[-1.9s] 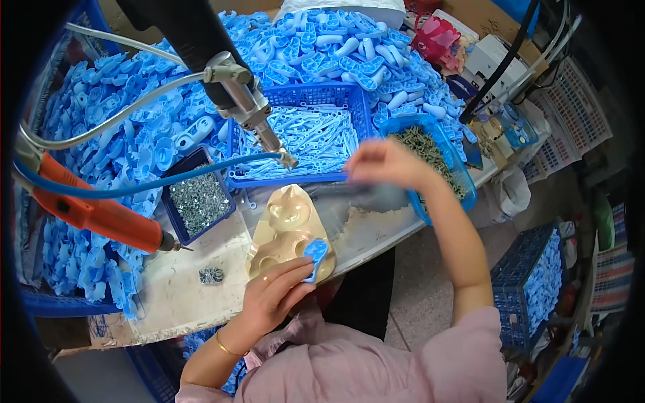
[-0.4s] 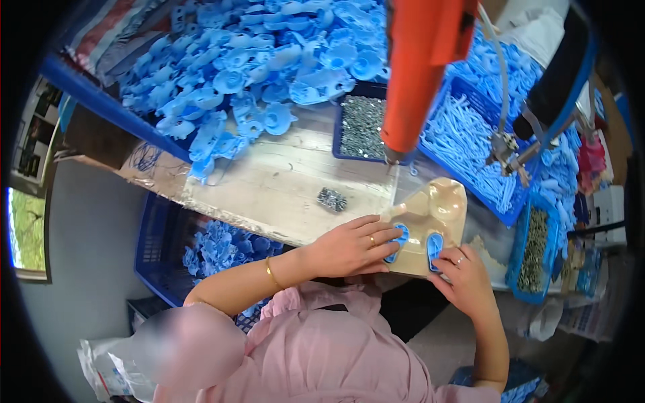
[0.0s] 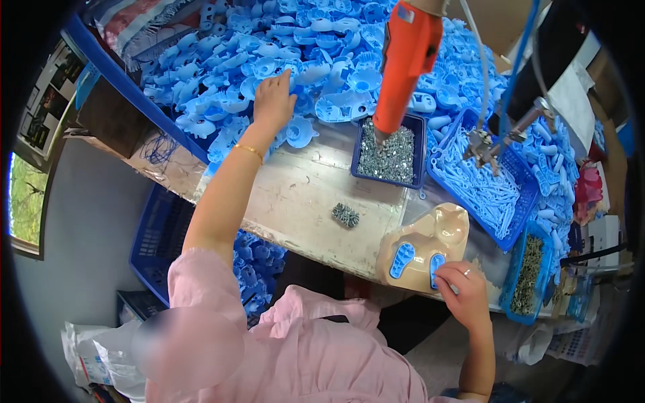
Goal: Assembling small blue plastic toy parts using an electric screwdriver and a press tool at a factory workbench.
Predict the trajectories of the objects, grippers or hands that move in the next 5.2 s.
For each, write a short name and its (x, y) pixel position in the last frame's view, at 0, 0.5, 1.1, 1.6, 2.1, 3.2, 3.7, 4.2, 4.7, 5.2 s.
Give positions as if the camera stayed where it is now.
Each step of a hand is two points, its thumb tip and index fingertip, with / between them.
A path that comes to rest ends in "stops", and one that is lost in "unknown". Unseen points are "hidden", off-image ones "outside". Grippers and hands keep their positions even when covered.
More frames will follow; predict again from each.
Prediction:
blue cat-shaped toy body shell: (274, 73) (341, 182) (427, 246) (424, 246) (428, 250) (432, 245) (432, 245) (432, 245) (432, 245) (429, 250)
thin blue plastic link rod: hidden hidden hidden hidden (487, 188) (442, 261) (454, 271) (441, 273) (437, 257) (425, 252)
small metal spring: hidden hidden hidden hidden hidden (528, 277) (485, 270) (452, 271) (450, 260) (439, 253)
left hand: (292, 92)/(287, 71) (322, 174)/(333, 164) (395, 272)/(416, 224) (393, 271)/(415, 230) (400, 277)/(422, 241) (439, 247)/(437, 255) (447, 272)/(445, 269) (441, 275)/(436, 265) (430, 271)/(438, 243) (407, 253)/(415, 235)
right hand: (440, 279)/(441, 274) (432, 268)/(438, 252) (421, 276)/(420, 257) (423, 273)/(418, 257) (479, 193)/(482, 186) (528, 281)/(530, 270) (491, 269)/(489, 259) (456, 269)/(453, 263) (446, 267)/(451, 257) (439, 257)/(445, 247)

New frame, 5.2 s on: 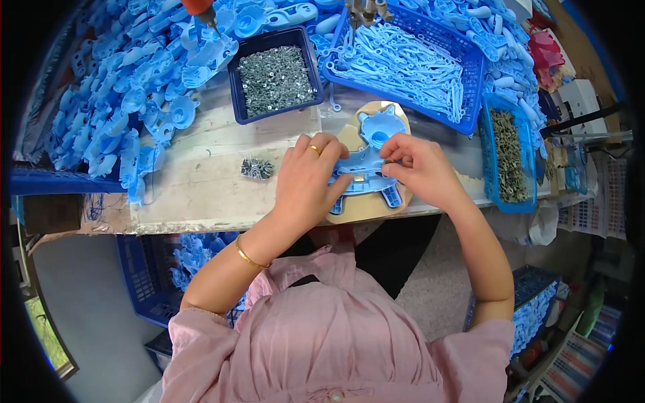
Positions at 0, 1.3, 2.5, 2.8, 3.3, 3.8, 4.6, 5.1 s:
orange electric screwdriver: (200, 8) outside (392, 31) (400, 50) (388, 67) (389, 85) outside outside
black pneumatic screw-feeding driver: (367, 10) (367, 10) (367, 10) (367, 10) (367, 10) (367, 10) outside (507, 42)
blue cat-shaped toy body shell: (368, 164) (342, 175) (342, 175) (342, 175) (341, 177) (344, 178) (372, 164) (374, 160)
thin blue plastic link rod: (361, 169) (308, 180) hidden hidden hidden hidden hidden hidden
small silver screw: hidden hidden (341, 159) (352, 170) hidden hidden hidden hidden
left hand: (344, 178)/(341, 155) (299, 94)/(288, 84) (338, 171)/(334, 162) (345, 176)/(341, 168) (353, 197)/(341, 141) (351, 193)/(341, 149) (359, 208)/(359, 162) (372, 195)/(373, 169)
right hand: (385, 167)/(388, 153) (249, 69)/(248, 27) (304, 106)/(299, 60) (320, 115)/(316, 74) (329, 121)/(328, 88) (331, 129)/(335, 115) unknown

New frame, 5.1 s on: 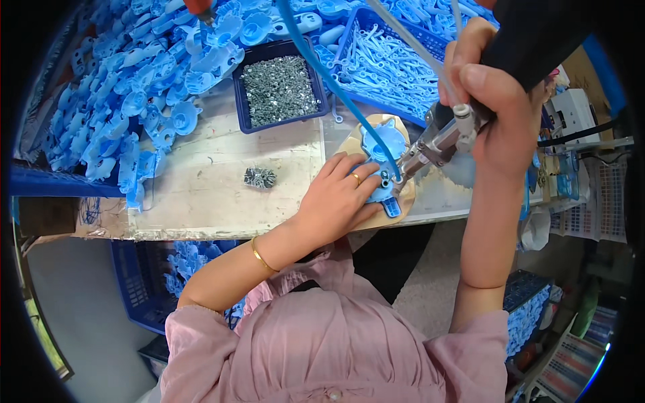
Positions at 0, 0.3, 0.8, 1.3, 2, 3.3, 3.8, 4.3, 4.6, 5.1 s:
black pneumatic screw-feeding driver: (509, 65) (510, 90) (472, 24) outside stops
blue cat-shaped toy body shell: (379, 173) (388, 171) (400, 172) (207, 286) hidden hidden hidden hidden hidden hidden
small blue toy leg: hidden hidden hidden (478, 58) (391, 196) (338, 204) stops
blue cat-shaped toy body shell: hidden hidden hidden hidden hidden (209, 93) (254, 151) (378, 170) (367, 172) (368, 169)
left hand: (374, 206)/(376, 181) (377, 206)/(376, 181) (373, 207)/(372, 197) (200, 309)/(189, 292) (372, 214)/(386, 193) (265, 152)/(265, 134) (246, 192)/(263, 168) (363, 213)/(388, 187) (342, 213)/(344, 156) (342, 215)/(345, 162)
right hand: (477, 78)/(446, 31) (463, 100)/(474, 32) unknown

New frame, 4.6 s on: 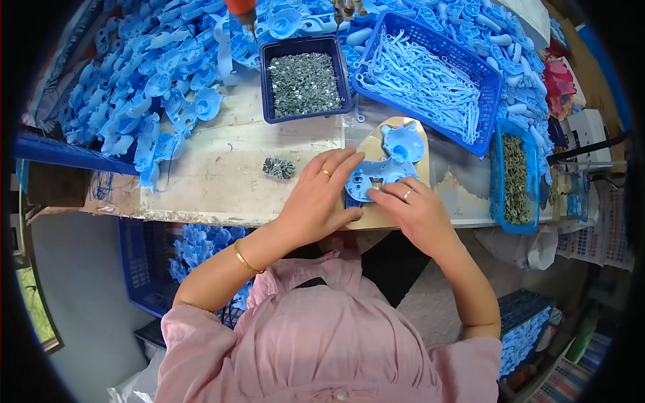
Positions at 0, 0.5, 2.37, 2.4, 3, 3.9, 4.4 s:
thin blue plastic link rod: hidden hidden (381, 187) (381, 187) (404, 180) (385, 177) (388, 186)
small metal spring: hidden hidden (505, 194) (505, 194) (452, 158) (400, 170) (399, 182)
left hand: (354, 210)/(362, 154) (355, 212)/(362, 160) (390, 164)/(396, 180) (390, 166)/(396, 181) (401, 176)/(405, 187) (389, 178)/(381, 176) (391, 185)/(377, 177)
right hand: (394, 208)/(378, 191) (393, 208)/(378, 193) (506, 186)/(507, 187) (509, 185)/(508, 187) (443, 164)/(451, 152) (406, 164)/(394, 158) (404, 176)/(392, 165)

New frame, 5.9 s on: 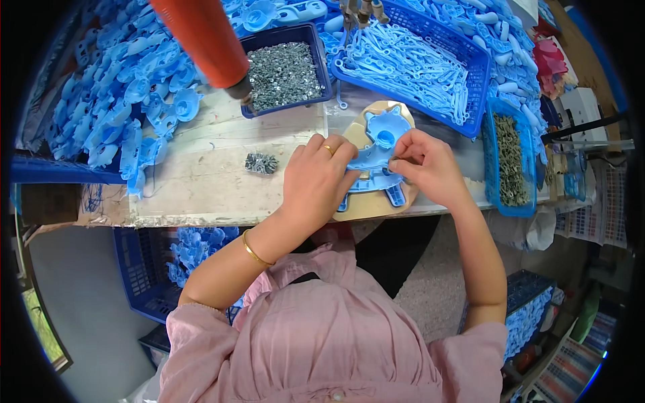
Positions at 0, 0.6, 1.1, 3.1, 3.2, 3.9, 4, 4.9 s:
orange electric screwdriver: (207, 42) (207, 42) (207, 42) (410, 64) (413, 64) (403, 86) (401, 77) hidden
black pneumatic screw-feeding driver: (361, 12) (361, 12) (361, 12) (361, 12) (361, 12) (361, 12) (361, 12) (504, 44)
blue cat-shaped toy body shell: (375, 163) (374, 165) (371, 165) (362, 173) (363, 173) (359, 175) (361, 174) (386, 162)
left hand: (354, 174)/(351, 158) (351, 175)/(344, 171) (351, 172)/(342, 170) (353, 185)/(343, 145) (353, 189)/(343, 143) (357, 195)/(345, 145) (357, 196)/(347, 144) (372, 201)/(375, 176)
right hand: (392, 167)/(398, 157) (392, 170)/(386, 156) (392, 169)/(394, 159) (330, 110)/(325, 83) (331, 112)/(327, 86) (337, 123)/(344, 109) (334, 119)/(339, 97) unknown

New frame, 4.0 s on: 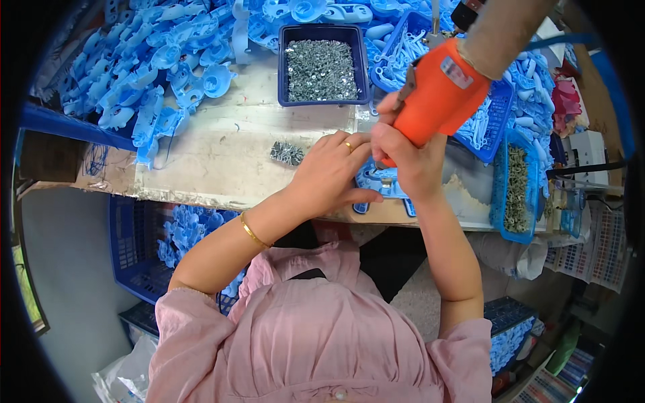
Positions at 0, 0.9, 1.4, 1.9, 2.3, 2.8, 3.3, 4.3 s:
orange electric screwdriver: (438, 96) hidden hidden outside stops
black pneumatic screw-feeding driver: (467, 14) (533, 85) (536, 112) (477, 30) outside stops
small blue toy leg: (410, 208) (410, 208) (410, 208) (407, 222) hidden hidden hidden hidden
blue cat-shaped toy body shell: (380, 179) (407, 171) (408, 171) (413, 175) (198, 255) hidden hidden hidden
small blue toy leg: hidden hidden hidden hidden (521, 122) (445, 169) (396, 206) (375, 206)
left hand: (376, 200)/(374, 149) (388, 207)/(396, 184) (392, 203)/(395, 185) (388, 211)/(393, 200) (185, 276)/(176, 261) (375, 232)/(399, 190) (386, 228)/(402, 205) (366, 219)/(375, 199)

